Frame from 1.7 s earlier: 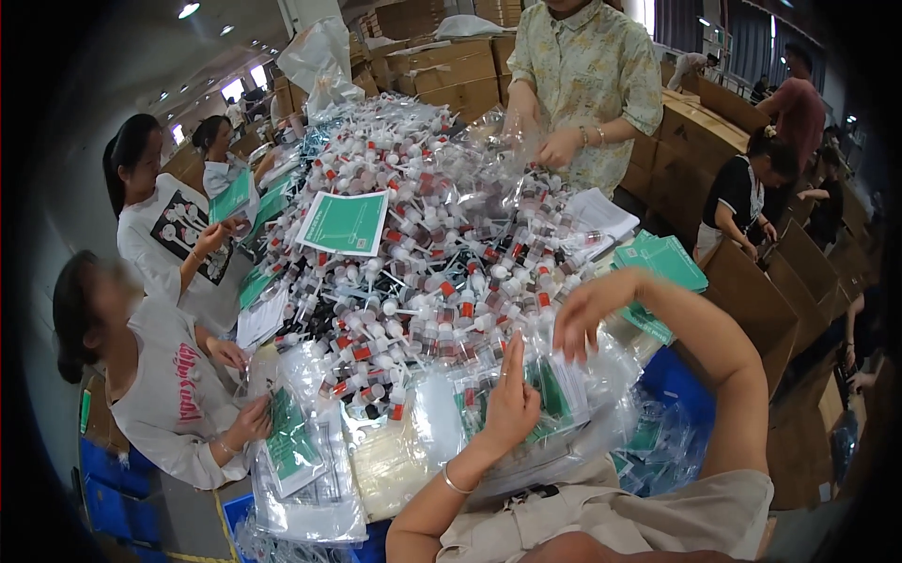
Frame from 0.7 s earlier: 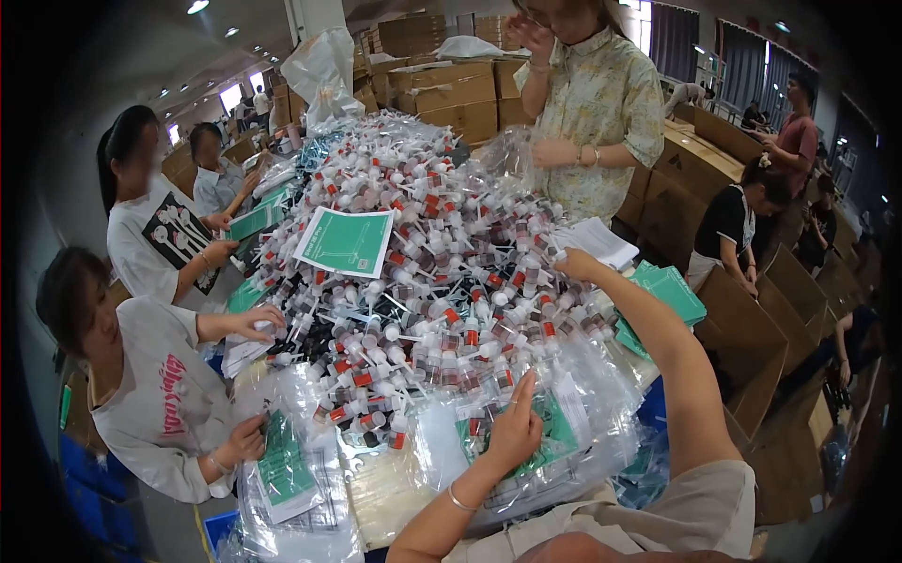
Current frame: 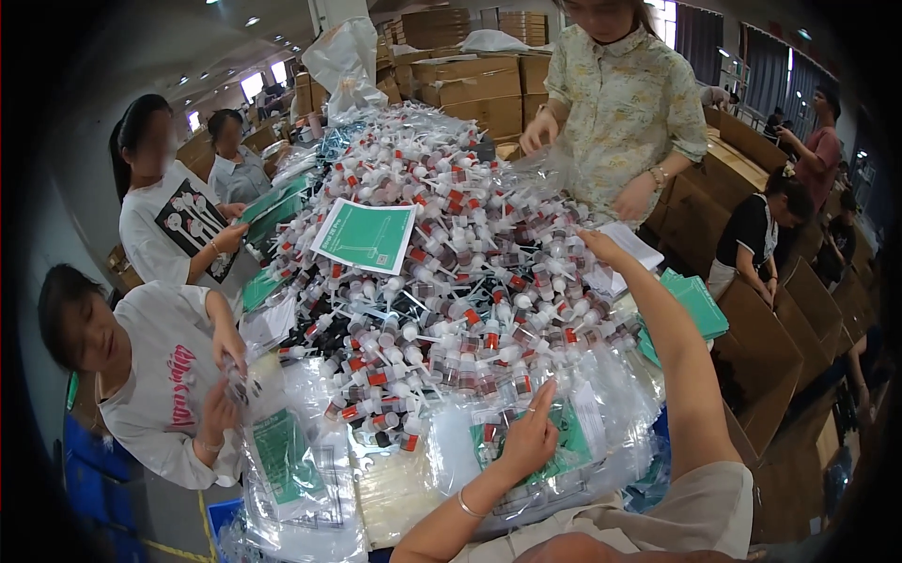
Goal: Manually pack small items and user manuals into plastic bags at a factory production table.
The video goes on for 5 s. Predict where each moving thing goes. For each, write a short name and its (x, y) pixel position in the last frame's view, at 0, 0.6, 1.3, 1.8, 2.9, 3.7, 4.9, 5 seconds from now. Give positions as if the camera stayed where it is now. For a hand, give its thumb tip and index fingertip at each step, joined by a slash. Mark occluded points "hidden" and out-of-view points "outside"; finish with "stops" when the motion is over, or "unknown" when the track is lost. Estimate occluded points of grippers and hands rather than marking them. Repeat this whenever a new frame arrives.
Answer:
bunch of hex key and small black parts: hidden hidden hidden hidden (511, 226) (512, 255) (479, 262) (478, 264)
right hand: (577, 235)/(583, 238) (580, 285)/(581, 281) (506, 276)/(511, 270) (493, 277)/(487, 277) (504, 225)/(503, 224) (508, 262)/(522, 252) (487, 263)/(481, 261) (493, 271)/(485, 270)

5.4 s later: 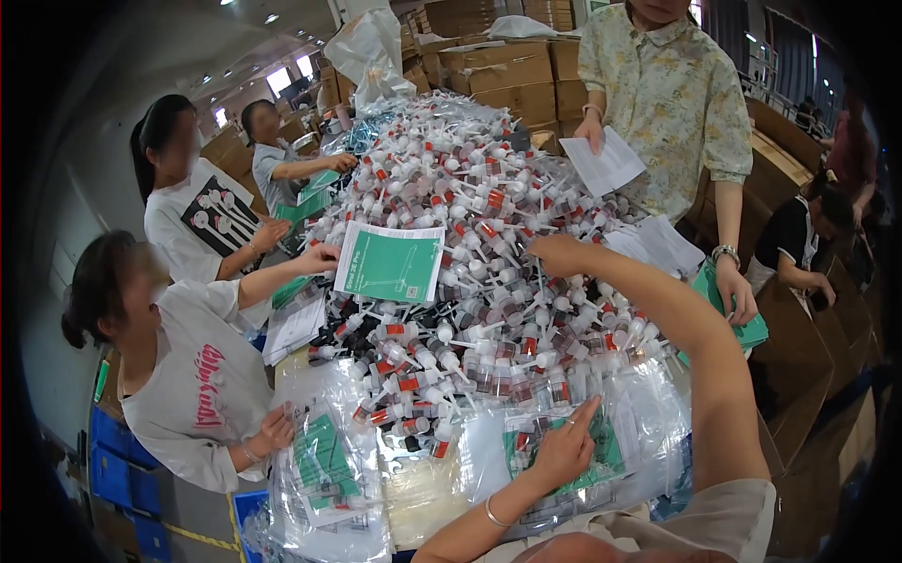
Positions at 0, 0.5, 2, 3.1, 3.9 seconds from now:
bunch of hex key and small black parts: (537, 265) (547, 289) (490, 269) (505, 272) (507, 273)
right hand: (546, 264)/(529, 256) (551, 282)/(528, 282) (497, 268)/(499, 265) (513, 284)/(516, 280) (517, 278)/(523, 275)

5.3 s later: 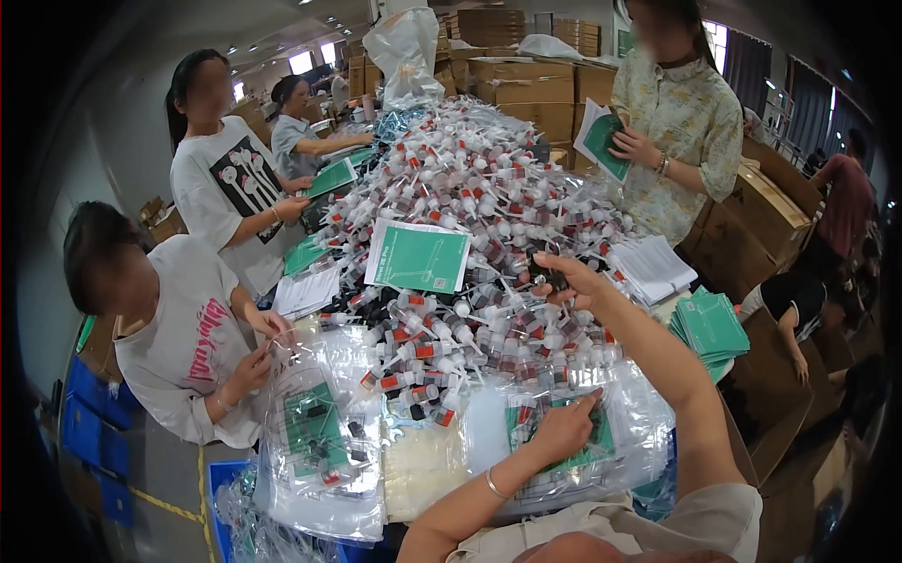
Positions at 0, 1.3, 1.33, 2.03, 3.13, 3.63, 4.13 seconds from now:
clear plastic bag with green manual and parts: (568, 429) (573, 447) (575, 448) (572, 440) (645, 425) (776, 478) (680, 507)
bunch of hex key and small black parts: (547, 274) (428, 424) (431, 424) (613, 405) hidden hidden hidden
left hand: (584, 420)/(597, 389) (594, 420)/(604, 402) (594, 418)/(602, 403) (584, 399)/(585, 354) (693, 358)/(732, 275) (746, 420)/(754, 376) (602, 443)/(606, 428)
right hand: (538, 254)/(528, 264) (430, 422)/(431, 419) (426, 422)/(426, 418) (602, 385)/(599, 400) (698, 379)/(704, 371) (792, 455)/(792, 448) (699, 499)/(697, 494)

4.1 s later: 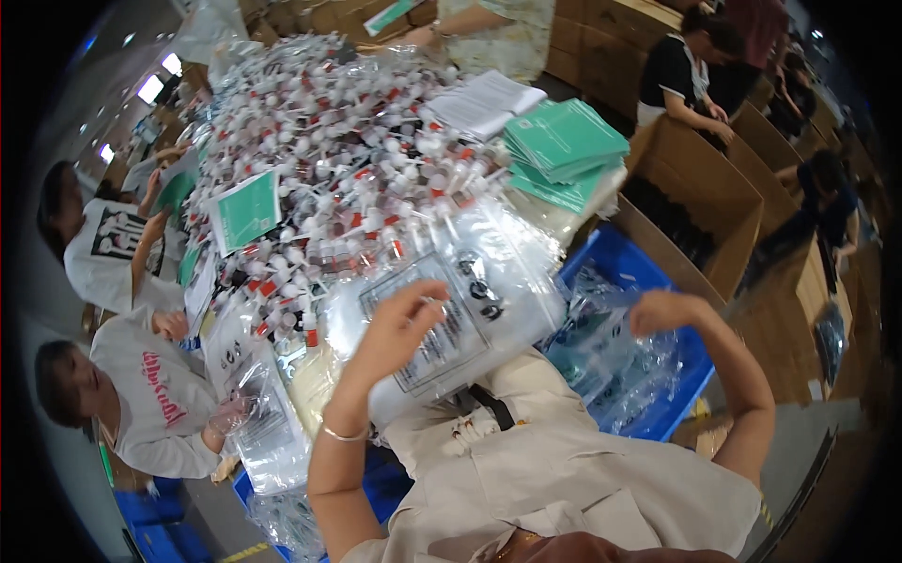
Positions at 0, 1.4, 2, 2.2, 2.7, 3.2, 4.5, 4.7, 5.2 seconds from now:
clear plastic bag with green manual and parts: (616, 352) (591, 305) stops
clear plastic bag with printed warning: (444, 317) (421, 303) (414, 304) (411, 305) (409, 306) (413, 308) (413, 305) (408, 300) (410, 292)
left hand: (441, 310)/(446, 291) (501, 293)/(496, 290) (483, 302)/(466, 288) (465, 319)/(445, 301) (444, 318)/(448, 318) (444, 318)/(439, 322) (392, 320)/(403, 282) (377, 307)/(388, 275) (363, 285)/(372, 252)
right hand: (638, 337)/(636, 332) (500, 273)/(507, 262) (474, 299)/(479, 304) (444, 308)/(454, 313) (443, 315)/(457, 315) (448, 321)/(463, 323) (467, 266)/(457, 229) (453, 254)/(446, 218) (557, 174)/(539, 145)

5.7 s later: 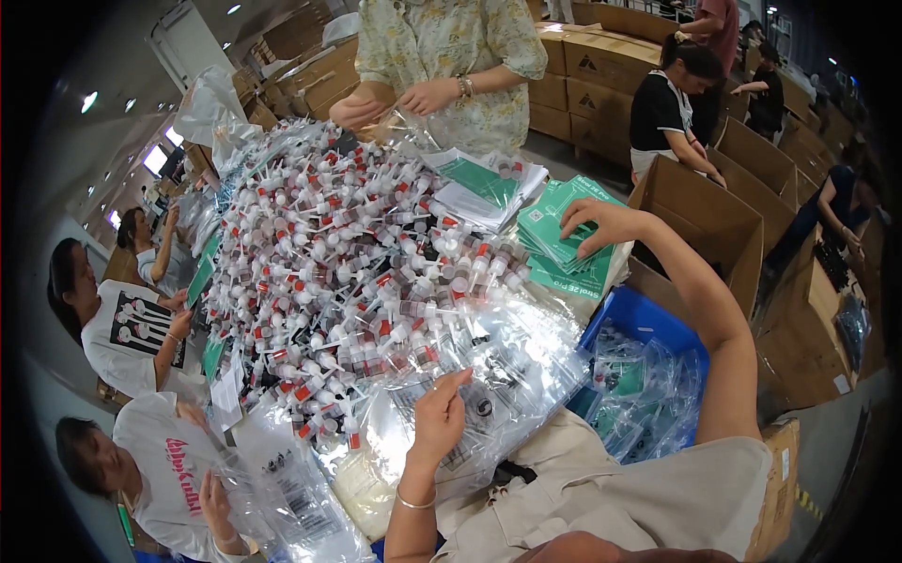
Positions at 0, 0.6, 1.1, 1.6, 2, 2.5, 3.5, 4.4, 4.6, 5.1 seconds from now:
clear plastic bag with printed warning: (458, 401) (455, 404) (451, 402) (443, 421) (411, 431) stops
green user manual: (572, 220) (570, 223) (570, 250) (477, 384) (480, 399) (481, 397) (430, 385) (446, 387) (446, 381) (494, 361)
white instruction sheet: hidden hidden hidden hidden hidden (483, 202) (478, 303) (491, 389) (485, 392) (520, 346)
left hand: (455, 397)/(468, 371) (458, 403)/(471, 378) (457, 398)/(471, 378) (436, 375)/(458, 375) (456, 382)/(467, 386) (458, 382)/(470, 385) (413, 368)/(435, 363) (419, 363)/(445, 357) (425, 366)/(446, 361) (471, 390)/(469, 378)
right hand: (582, 258)/(564, 236) (576, 254)/(564, 240) (591, 291)/(583, 266) (531, 395)/(492, 394) (498, 238)/(486, 229) (510, 218)/(503, 217) (553, 321)/(554, 316) (536, 412)/(538, 409) (532, 418)/(530, 411) (556, 365)/(557, 343)

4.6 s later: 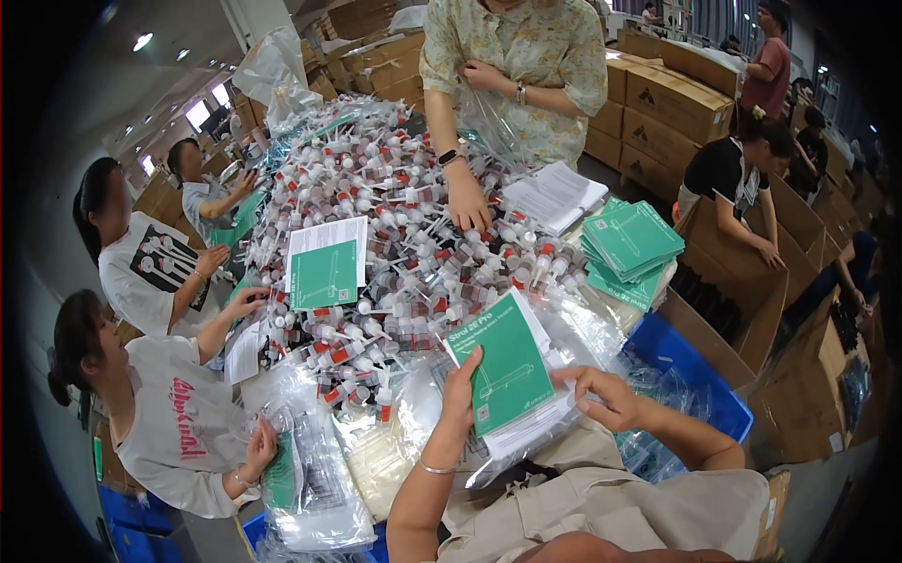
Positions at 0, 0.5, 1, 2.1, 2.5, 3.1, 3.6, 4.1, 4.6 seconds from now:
clear plastic bag with printed warning: (465, 405) (465, 405) (499, 406) (489, 406) (480, 408) (473, 412) (437, 429) (471, 419) (446, 424)
green user manual: (500, 363) (547, 351) (624, 370) (466, 419) (464, 419) (463, 419) (442, 426) (467, 424) (453, 433)
white instruction sheet: (533, 380) (570, 343) (654, 353) (474, 399) (472, 399) (465, 401) (441, 407) (464, 405) hidden
small bottle with red label: hidden hidden hidden (548, 252) (552, 255) (547, 303) (504, 379) hidden hidden
left hand: (474, 349)/(492, 348) (520, 377)/(517, 366) (553, 421)/(569, 367) (521, 414)/(517, 366) (524, 411)/(520, 368) (520, 405)/(513, 360) (535, 405)/(520, 342) (531, 382)/(517, 343) (549, 381)/(538, 350)
right hand: (580, 408)/(580, 400) (599, 366)/(602, 347) (665, 363)/(658, 363) (554, 313)/(557, 285) (554, 298)/(561, 271) (574, 316)/(573, 291) (524, 385)/(510, 374) (477, 369)/(472, 365) (371, 435)/(369, 429)

